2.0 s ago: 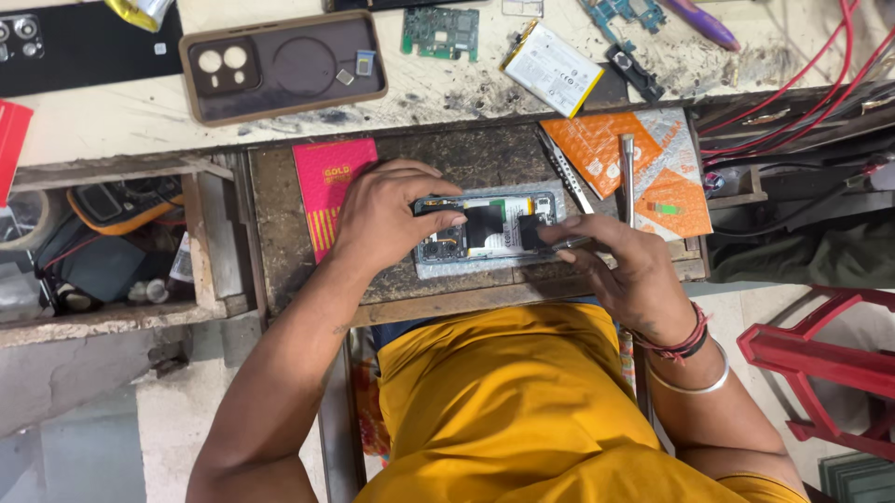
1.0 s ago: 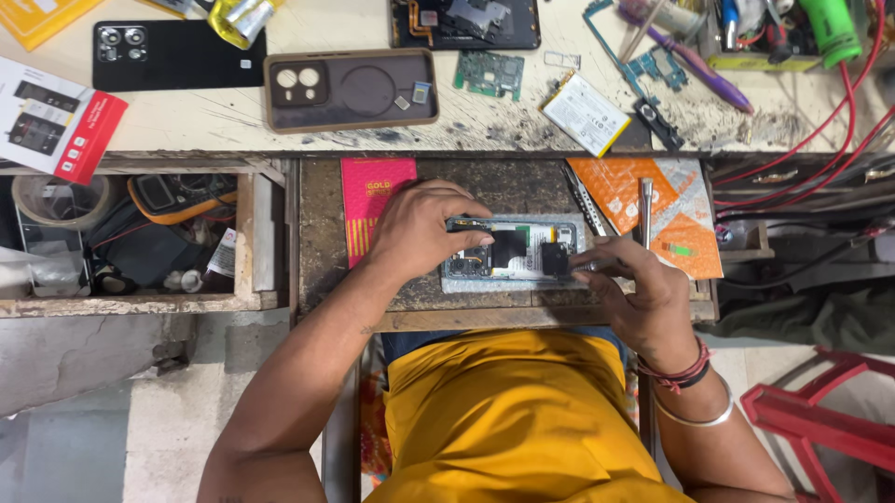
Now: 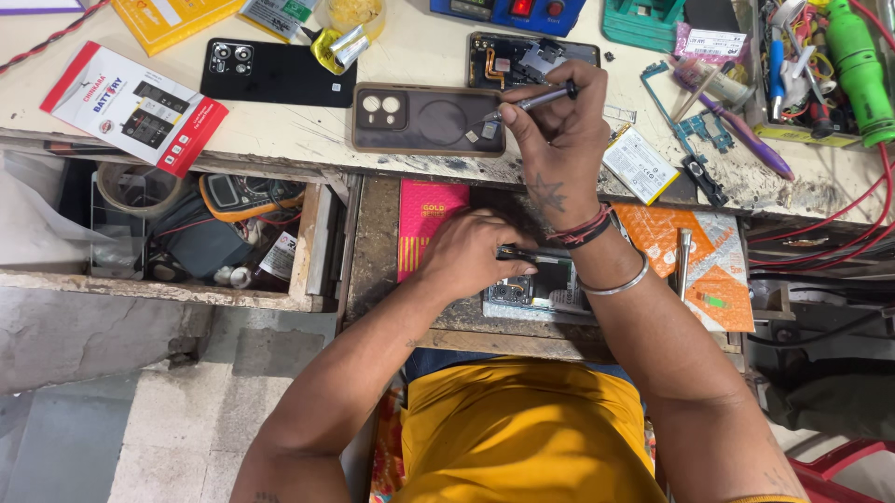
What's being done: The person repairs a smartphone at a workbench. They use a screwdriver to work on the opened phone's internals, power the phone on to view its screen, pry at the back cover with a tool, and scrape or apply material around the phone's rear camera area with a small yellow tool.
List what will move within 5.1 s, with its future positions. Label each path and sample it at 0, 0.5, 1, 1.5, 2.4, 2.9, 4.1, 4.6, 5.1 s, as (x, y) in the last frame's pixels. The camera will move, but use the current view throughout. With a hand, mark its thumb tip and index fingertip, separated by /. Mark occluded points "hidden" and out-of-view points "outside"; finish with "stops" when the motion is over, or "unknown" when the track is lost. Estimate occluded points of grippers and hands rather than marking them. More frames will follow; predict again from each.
silver precision screwdriver: (531, 102) (521, 100) (556, 113) (595, 197) (578, 210) (562, 220) (584, 215) (538, 238) (534, 237)
left hand: (531, 276)/(529, 247) (529, 263)/(525, 243) (526, 248)/(523, 230) (525, 238)/(524, 205) (514, 220)/(512, 205) (505, 233)/(513, 212) (509, 242)/(510, 230) stops
right hand: (504, 105)/(552, 76) (496, 103)/(542, 76) (526, 115)/(578, 88) (579, 193)/(631, 168) (558, 212)/(597, 186) (543, 223)/(578, 203) (565, 213)/(571, 196) (519, 243)/(538, 237) (515, 243)/(539, 239)

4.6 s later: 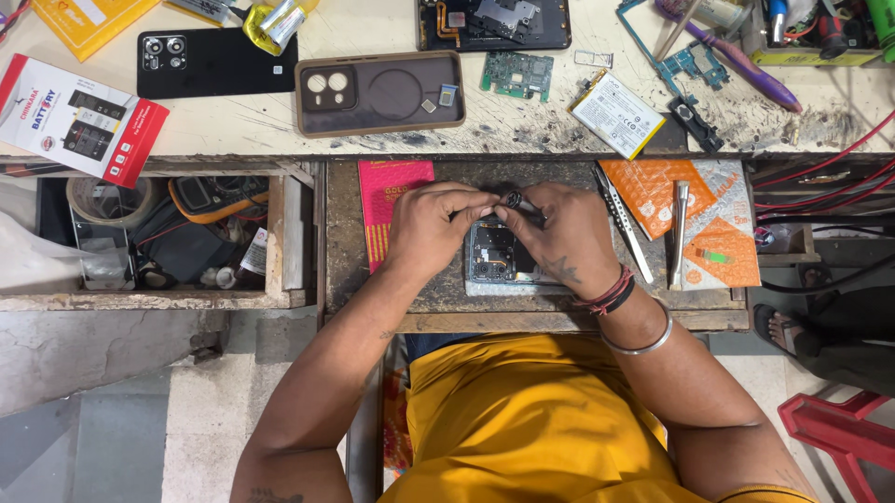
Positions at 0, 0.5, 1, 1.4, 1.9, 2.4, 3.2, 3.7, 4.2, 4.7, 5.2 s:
silver precision screwdriver: (520, 205) (518, 205) (521, 204) (520, 208) (514, 216) (509, 222) (529, 201) (543, 187) (551, 181) (560, 189) (553, 194)
left hand: (484, 207)/(492, 195) (487, 210)/(490, 197) (493, 212)/(488, 196) (492, 212)/(486, 201) (484, 217)/(485, 208) (475, 216)/(489, 209) (499, 218)/(487, 207) (494, 199)/(483, 195) (493, 203)/(483, 191) stops
right hand: (501, 213)/(521, 204) (497, 213)/(524, 207) (499, 212)/(522, 209) (501, 216)/(517, 207) (506, 228)/(511, 212) (504, 231)/(510, 218) (520, 209)/(529, 189) (532, 193)/(546, 182) (534, 188)/(544, 179) (557, 190)/(554, 182) (545, 193)/(546, 188)

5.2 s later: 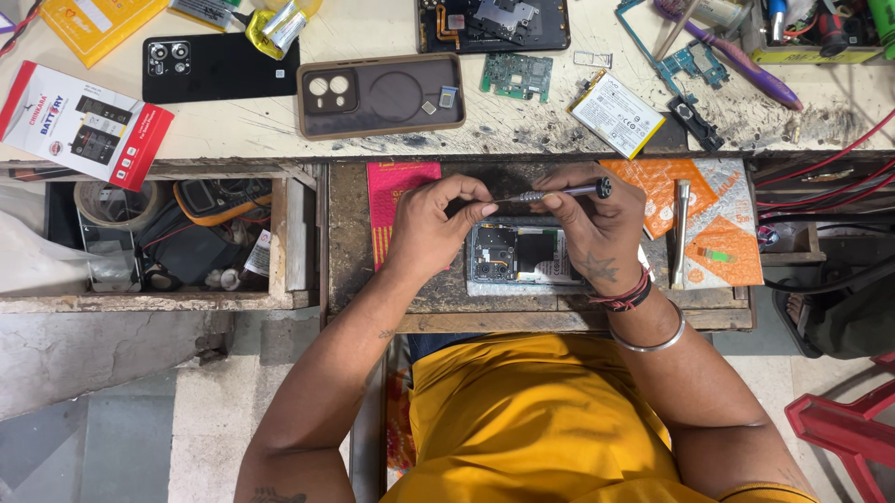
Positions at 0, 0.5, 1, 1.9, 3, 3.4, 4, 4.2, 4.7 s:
silver precision screwdriver: (555, 194) (554, 194) (591, 194) (664, 285) (645, 289) stops
left hand: (495, 207)/(485, 196) (496, 210)/(486, 198) (507, 225)/(494, 189) (512, 264)/(512, 223) (510, 257)/(510, 223) stops
right hand: (547, 194)/(548, 188) (544, 193)/(544, 186) (581, 194)/(587, 184) (651, 291)/(700, 263) (639, 296)/(654, 270) (633, 291)/(644, 270) (639, 297)/(655, 269) (631, 298)/(644, 271) (634, 291)/(638, 268)

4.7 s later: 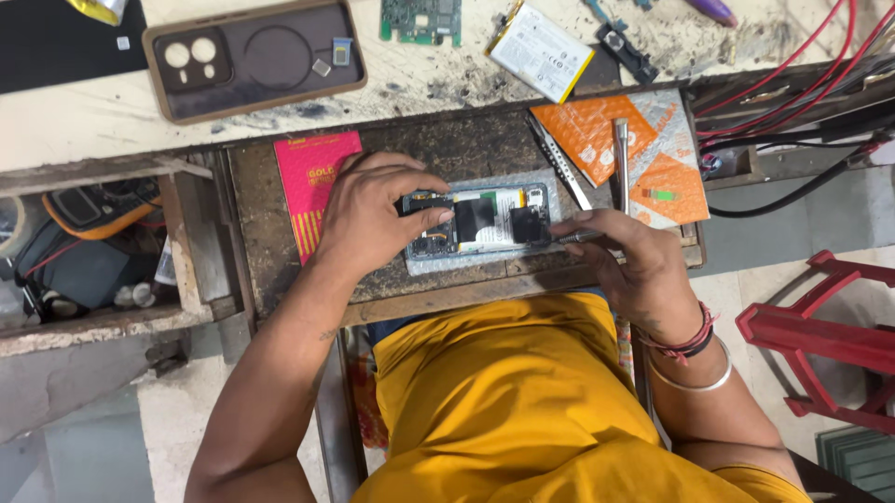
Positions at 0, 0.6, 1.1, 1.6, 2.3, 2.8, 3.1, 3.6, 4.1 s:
opened teal smartphone: (477, 221) (476, 219) (475, 219) (474, 222) (480, 196) (454, 159) (467, 165) (470, 163) (482, 162)
silver precision screwdriver: (580, 236) (583, 238) (662, 144) (651, 143) stops
orange and white packet: (624, 152) (624, 152) (593, 132) (621, 142) stops
left hand: (447, 220)/(441, 186) (445, 217)/(440, 183) (452, 226)/(443, 190) (438, 278)/(443, 187) (373, 234)/(395, 132) (364, 113)/(504, 95) (384, 121)/(503, 104) (381, 114)/(510, 93) (387, 111)/(528, 87)
right hand: (574, 242)/(574, 218) (564, 241)/(577, 212) (649, 152)/(664, 133) (537, 246)/(545, 203) (520, 219)/(513, 198) (496, 202)/(462, 192) (503, 211)/(474, 188) (504, 218)/(480, 180) (517, 213)/(484, 190)

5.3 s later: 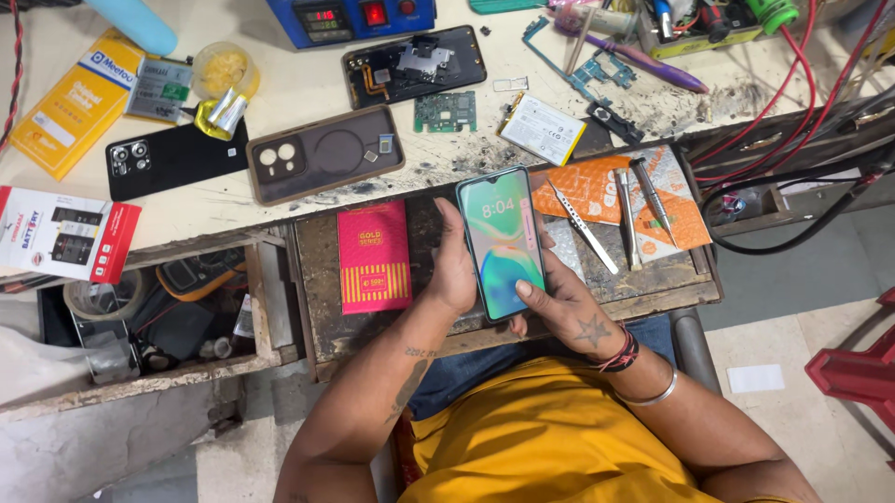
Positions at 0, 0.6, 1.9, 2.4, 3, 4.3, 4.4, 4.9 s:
opened teal smartphone: (502, 243) (531, 251) (527, 252) (531, 215) (542, 233) (508, 253) stops
black phone back cover: (178, 158) (178, 158) (178, 158) (178, 158) (178, 158) (181, 150) (177, 144) (133, 112)
yellow and silver glue tube: (221, 115) (221, 115) (221, 115) (221, 115) (221, 115) (221, 115) (221, 115) (179, 81)
left hand: (429, 203)/(534, 181) (490, 225)/(513, 155) (514, 257)/(504, 168) (502, 224)/(505, 226) (464, 221)/(455, 157) (168, 193)/(133, 106) (163, 192)/(129, 109) (102, 117)/(69, 74)
right hand: (519, 285)/(501, 258) (574, 261)/(528, 245) (580, 264)/(561, 284) (588, 253)/(594, 228) (602, 248)/(594, 227) (551, 277)/(547, 257) stops

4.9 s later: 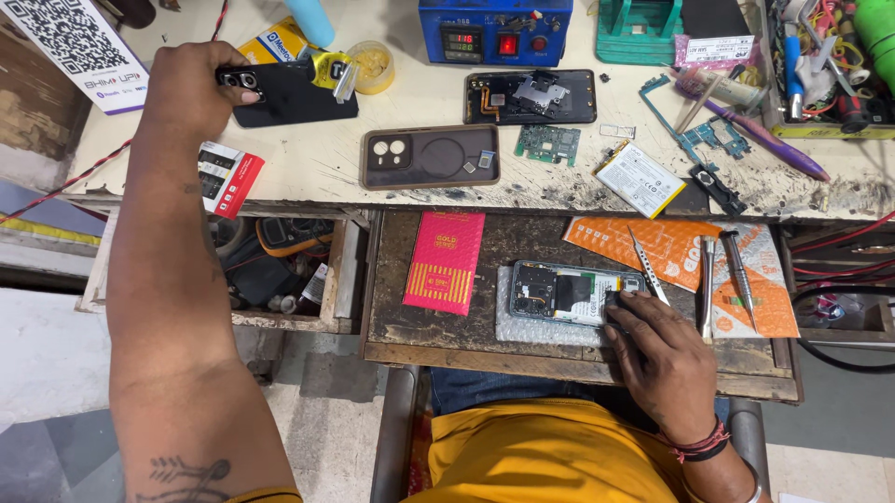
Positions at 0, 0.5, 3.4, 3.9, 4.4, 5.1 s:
black phone back cover: (287, 92) (250, 82) (519, 301) (524, 284) (524, 287) (525, 244)
yellow and silver glue tube: (334, 74) (313, 76) (331, 108) stops
green rotary tool: (878, 39) (878, 39) (878, 39) (878, 39) (878, 39) outside
left hand: (262, 91)/(250, 53) (215, 87)/(209, 64) (551, 292)/(562, 298) (551, 283)/(563, 289) (539, 269)/(556, 271) (508, 265)/(553, 206)

